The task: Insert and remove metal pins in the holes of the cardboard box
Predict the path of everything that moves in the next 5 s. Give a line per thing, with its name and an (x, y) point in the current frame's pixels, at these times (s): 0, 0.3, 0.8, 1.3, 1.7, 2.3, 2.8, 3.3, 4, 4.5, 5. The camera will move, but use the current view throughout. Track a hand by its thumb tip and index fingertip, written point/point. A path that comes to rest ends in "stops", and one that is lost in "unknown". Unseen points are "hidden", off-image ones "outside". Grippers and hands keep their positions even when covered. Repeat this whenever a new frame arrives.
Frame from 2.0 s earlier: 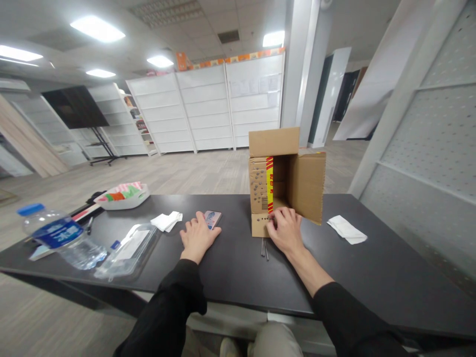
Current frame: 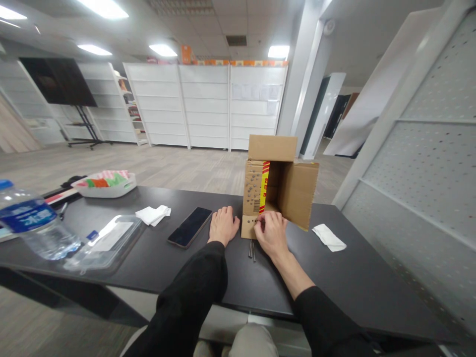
metal pin: hidden (260, 219) (261, 219) (262, 218) (262, 226) (253, 243) hidden hidden hidden hidden hidden
right hand: (260, 222)/(259, 222) (260, 221)/(258, 221) (259, 220)/(257, 220) (267, 221)/(261, 213) (268, 232)/(262, 227) (259, 243)/(253, 242) (254, 252)/(252, 254) (253, 255)/(251, 256) (253, 258)/(249, 255) (254, 258)/(248, 253) (260, 256)/(253, 256)

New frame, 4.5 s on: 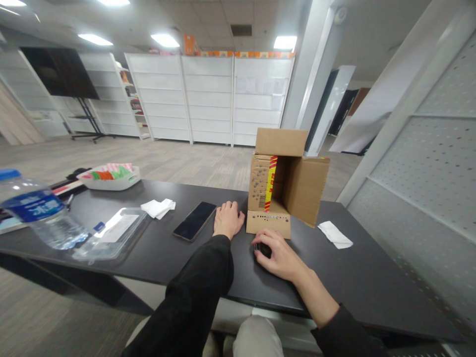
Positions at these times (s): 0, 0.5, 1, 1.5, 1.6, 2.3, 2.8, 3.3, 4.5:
right hand: (260, 253)/(253, 248) (265, 251)/(258, 251) (267, 255)/(257, 252) (265, 254)/(254, 250) (264, 254)/(254, 251) (257, 252)/(253, 254) (266, 235)/(260, 236) (270, 223)/(267, 218) (267, 216)/(267, 214)

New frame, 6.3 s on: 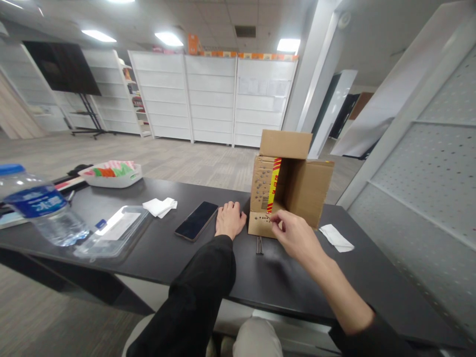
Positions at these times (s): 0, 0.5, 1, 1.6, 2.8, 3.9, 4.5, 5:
metal pin: (270, 219) (268, 254) (266, 249) (264, 247) hidden hidden hidden hidden
left hand: (243, 213)/(240, 212) (242, 213)/(240, 211) (242, 213)/(239, 212) (242, 213)/(239, 212) (241, 212)/(242, 211) (241, 226)/(242, 225) (245, 227)/(245, 223) (250, 229)/(250, 225)
right hand: (276, 226)/(271, 224) (273, 258)/(268, 258) (272, 258)/(266, 258) (268, 256)/(260, 253) (272, 254)/(263, 250) (267, 249)/(265, 251) (265, 247)/(264, 249) (263, 245)/(263, 247)

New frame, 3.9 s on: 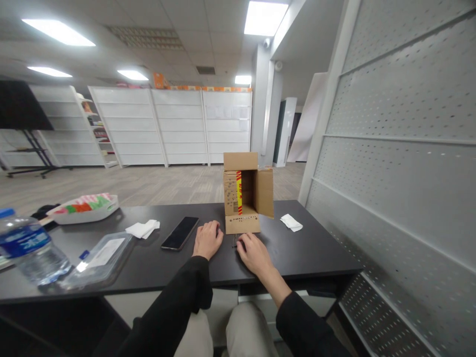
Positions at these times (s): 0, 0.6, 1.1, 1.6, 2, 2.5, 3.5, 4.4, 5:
left hand: (219, 230)/(219, 229) (222, 230)/(222, 227) (226, 231)/(226, 227) (230, 230)/(229, 227) (230, 228)/(230, 226) (232, 231)/(232, 226) (234, 234)/(235, 229) (236, 237)/(235, 230) (236, 238)/(236, 232)
right hand: (240, 242)/(240, 245) (239, 241)/(239, 243) (237, 240)/(237, 242) (236, 238)/(236, 241) (239, 240)/(236, 240) (239, 236)/(238, 237) (242, 235)/(240, 235) (243, 225)/(238, 219) (242, 226)/(236, 221)

